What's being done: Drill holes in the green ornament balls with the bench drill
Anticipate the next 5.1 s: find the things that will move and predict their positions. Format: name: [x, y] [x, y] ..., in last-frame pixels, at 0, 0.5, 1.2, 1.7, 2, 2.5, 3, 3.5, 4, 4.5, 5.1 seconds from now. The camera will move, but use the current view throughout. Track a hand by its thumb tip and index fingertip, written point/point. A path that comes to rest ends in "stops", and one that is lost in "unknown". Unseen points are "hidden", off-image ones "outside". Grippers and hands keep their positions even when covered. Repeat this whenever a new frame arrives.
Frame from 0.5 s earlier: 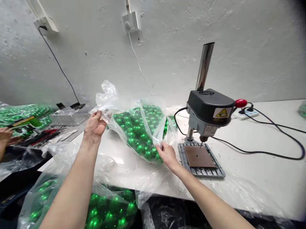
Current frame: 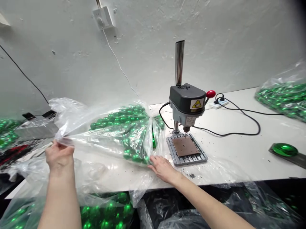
green ornament ball: hidden hidden hidden [175, 138] [186, 144] [177, 148] [177, 141] [182, 139] [187, 141] stops
drill feed lever with red knob: [209, 96] [209, 96] [209, 96] [209, 96] [209, 96] [209, 96] [208, 95] [208, 94] [208, 95] [215, 107] [215, 119]
right hand: [149, 166]/[150, 163] [153, 157]/[155, 152] [246, 95]/[237, 100] [231, 105]/[224, 109] [187, 150]/[186, 140] [208, 132]/[205, 126] unknown

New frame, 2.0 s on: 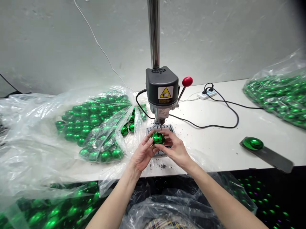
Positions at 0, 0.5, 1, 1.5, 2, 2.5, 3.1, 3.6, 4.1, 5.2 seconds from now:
green ornament ball: [158, 139] [149, 142] [152, 134] [158, 131] [163, 134] [163, 134] [163, 134] [162, 135] hidden hidden
green ornament ball: [132, 127] [132, 127] [132, 127] [132, 127] [132, 127] [132, 127] [132, 127] [132, 127] [132, 127] [142, 130]
drill feed lever with red knob: [185, 85] [185, 85] [185, 84] [185, 83] [185, 84] [189, 100] [188, 113] [187, 98] [187, 94] [185, 94]
left hand: [155, 140]/[155, 132] [148, 138]/[151, 139] [151, 133]/[149, 128] [161, 133]/[155, 128] [167, 138]/[162, 130] [167, 138]/[162, 130] [168, 138]/[162, 131] [166, 139]/[161, 132] [166, 207]/[170, 188] [142, 128]/[142, 127]
right hand: [157, 144]/[158, 134] [175, 129]/[174, 121] unknown

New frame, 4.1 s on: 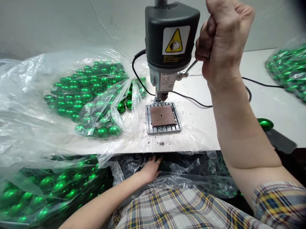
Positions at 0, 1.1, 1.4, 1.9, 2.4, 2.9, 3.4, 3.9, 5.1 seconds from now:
green ornament ball: [129, 104] [139, 106] [153, 107] [162, 112] [163, 112] [163, 112] [163, 112] [167, 170] hidden
green ornament ball: [121, 107] [121, 107] [121, 107] [121, 107] [121, 107] [121, 107] [121, 107] [121, 107] [145, 105]
drill feed lever with red knob: [202, 53] [202, 51] [205, 49] [208, 47] [209, 52] [203, 80] [200, 85] [207, 55] [209, 53]
left hand: [161, 176]/[165, 162] [138, 104]/[139, 104] [156, 108]/[151, 104] [164, 117]/[159, 106] [165, 118]/[160, 106] [165, 118]/[160, 107] [165, 117]/[160, 106] [170, 181]/[172, 165] [142, 100]/[143, 101]
right hand: outside/[218, 33] [203, 3]/[212, 36] outside/[211, 36] outside/[215, 35] outside/[215, 48] [207, 65]/[207, 97] [202, 78]/[202, 102] outside/[210, 51] outside/[208, 52]

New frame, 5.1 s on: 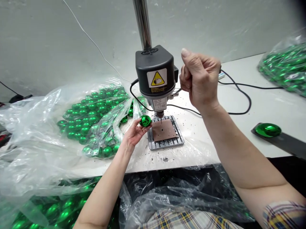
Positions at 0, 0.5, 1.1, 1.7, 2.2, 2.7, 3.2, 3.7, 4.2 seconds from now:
green ornament ball: [146, 122] [157, 125] [163, 126] [163, 127] [163, 127] [167, 150] hidden hidden hidden
drill feed lever with red knob: [187, 83] [188, 82] [188, 83] [188, 101] [187, 108] [184, 77] stops
left hand: [142, 118]/[143, 118] [160, 127]/[155, 121] [167, 131]/[162, 121] [167, 130]/[162, 121] [167, 130]/[161, 121] [173, 158]/[169, 144] [138, 139]/[143, 137] [130, 118]/[128, 115] [143, 120]/[143, 118]
right hand: [185, 49]/[188, 80] [187, 44]/[188, 78] [195, 38]/[190, 78] [186, 94]/[195, 114] [184, 109]/[196, 122] [181, 26]/[182, 66] [175, 45]/[185, 68] [179, 48]/[184, 71] [177, 37]/[184, 69]

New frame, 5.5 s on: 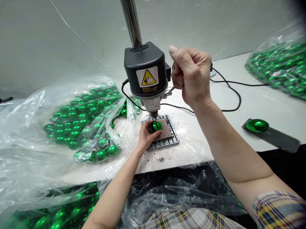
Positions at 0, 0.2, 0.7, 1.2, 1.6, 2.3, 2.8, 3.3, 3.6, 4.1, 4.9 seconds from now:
green ornament ball: [157, 127] [157, 127] [157, 127] [165, 159] [172, 188] hidden hidden hidden hidden hidden hidden
green ornament ball: hidden hidden hidden hidden hidden hidden [137, 124] [153, 125] [158, 127] stops
drill feed lever with red knob: [179, 81] [180, 88] [181, 101] [181, 93] [176, 76] [176, 77] [175, 78] [178, 76] [178, 76] [181, 92] [181, 107]
right hand: [175, 32]/[181, 75] [174, 57]/[182, 89] [179, 94]/[191, 111] [178, 76]/[185, 101] [165, 31]/[175, 68] [168, 37]/[174, 68] [163, 36]/[175, 69] [174, 17]/[177, 68] [171, 25]/[177, 67] [178, 66]/[181, 96] [176, 110]/[185, 122]

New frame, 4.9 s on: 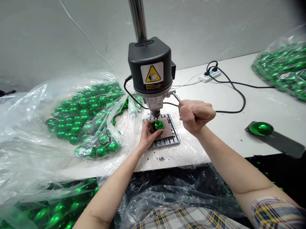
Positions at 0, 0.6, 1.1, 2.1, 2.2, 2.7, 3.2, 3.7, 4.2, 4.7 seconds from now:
green ornament ball: [159, 126] [171, 177] hidden hidden hidden hidden hidden hidden hidden hidden
green ornament ball: hidden hidden hidden [131, 119] [134, 119] [151, 122] [159, 125] stops
drill feed lever with red knob: [185, 106] [184, 76] [182, 77] [183, 76] [183, 75] [185, 75] [186, 75] [188, 83] [188, 97] [185, 105]
left hand: [163, 130]/[156, 123] [174, 184]/[172, 171] [129, 127]/[133, 125] [125, 115]/[128, 112] [129, 117]/[132, 115] [152, 122]/[146, 117] [162, 130]/[156, 121] stops
right hand: [179, 110]/[188, 122] [183, 24]/[179, 65] [181, 25]/[181, 70] [179, 27]/[181, 70] [181, 26]/[180, 70] [197, 13]/[180, 68] [205, 12]/[182, 69] [187, 39]/[186, 82] [185, 86]/[188, 111] [180, 110]/[188, 123]

